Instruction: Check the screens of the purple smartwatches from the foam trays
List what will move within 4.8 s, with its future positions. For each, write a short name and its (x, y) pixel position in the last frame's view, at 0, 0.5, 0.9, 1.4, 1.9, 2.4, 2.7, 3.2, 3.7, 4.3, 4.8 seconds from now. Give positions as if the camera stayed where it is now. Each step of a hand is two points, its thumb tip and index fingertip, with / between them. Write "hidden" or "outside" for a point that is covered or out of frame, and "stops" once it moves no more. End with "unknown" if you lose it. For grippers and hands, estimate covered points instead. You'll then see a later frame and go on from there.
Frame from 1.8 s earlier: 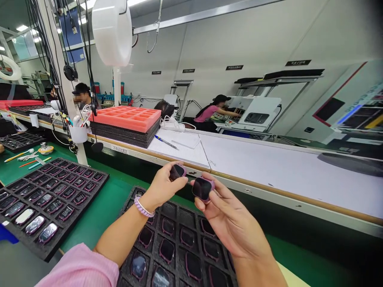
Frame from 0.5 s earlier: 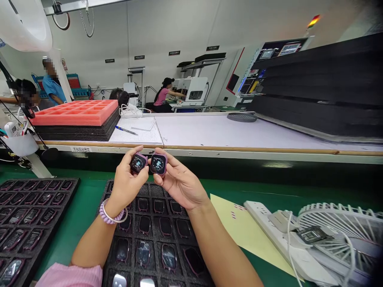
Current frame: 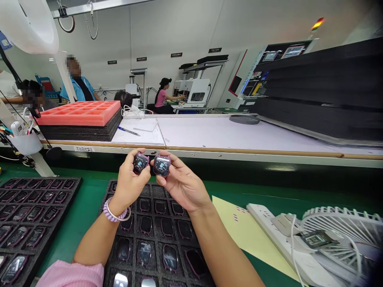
purple smartwatch: (141, 163) (138, 162) (136, 161) (136, 161) (138, 161) (139, 162) (138, 159) (146, 159) (147, 157) (148, 161) (148, 161)
left hand: (149, 166)/(146, 152) (149, 164)/(143, 149) (147, 164)/(141, 149) (148, 163)/(141, 149) (149, 164)/(143, 150) (152, 166)/(144, 149) (152, 162)/(142, 147) (148, 153)/(147, 149) (151, 158)/(146, 145) (151, 164)/(148, 152) (155, 163)/(148, 153)
right hand: (166, 164)/(160, 153) (169, 166)/(163, 152) (170, 165)/(162, 153) (170, 165)/(163, 153) (171, 166)/(164, 154) (171, 169)/(162, 154) (169, 168)/(161, 154) (170, 155)/(163, 151) (166, 162)/(164, 152) (162, 166)/(162, 154) (161, 168)/(160, 155)

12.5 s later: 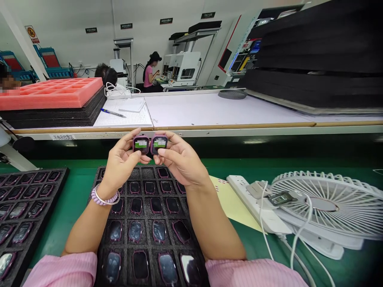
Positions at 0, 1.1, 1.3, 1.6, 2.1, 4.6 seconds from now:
purple smartwatch: (141, 145) (134, 112) (128, 80) (127, 72) (130, 116) (81, 139)
purple smartwatch: (159, 145) (153, 112) (153, 79) (155, 69) (153, 117) (197, 130)
left hand: (143, 150)/(140, 129) (134, 120)/(134, 95) (135, 100)/(132, 61) (142, 91)/(130, 50) (143, 128)/(132, 95) (94, 137)/(80, 122)
right hand: (155, 151)/(156, 134) (155, 100)/(150, 100) (157, 70)/(152, 67) (151, 89)/(150, 56) (152, 134)/(149, 102) (181, 142)/(174, 133)

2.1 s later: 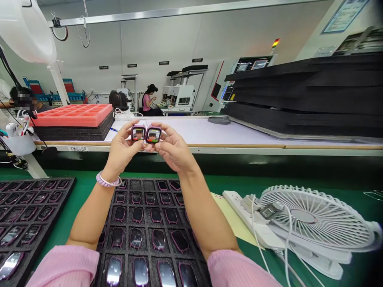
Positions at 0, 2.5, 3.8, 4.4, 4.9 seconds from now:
purple smartwatch: (138, 133) (105, 146) hidden hidden (136, 180)
purple smartwatch: (153, 135) (183, 145) (149, 183) stops
purple smartwatch: (162, 185) (162, 185) (162, 185) (158, 171) hidden
purple smartwatch: (175, 185) (175, 185) hidden (173, 183) (142, 155)
left hand: (146, 142)/(139, 120) (114, 146)/(104, 136) (148, 184)/(148, 176) (162, 173)/(157, 171) unknown
right hand: (153, 146)/(151, 125) (173, 153)/(170, 147) (163, 179)/(161, 175) (168, 184)/(167, 182) (147, 157)/(141, 148)

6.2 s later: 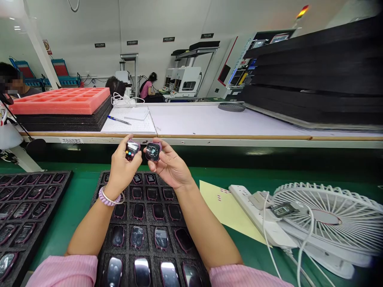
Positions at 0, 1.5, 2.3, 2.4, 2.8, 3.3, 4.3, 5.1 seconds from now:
purple smartwatch: (132, 149) (130, 149) (132, 150) (133, 149) (133, 150) (132, 150) (140, 150) (141, 151)
left hand: (140, 153)/(134, 136) (138, 152)/(133, 135) (141, 153)/(135, 137) (140, 153)/(136, 137) (141, 153)/(135, 138) (141, 151)/(136, 136) (140, 152)/(140, 140) (146, 154)/(140, 143)

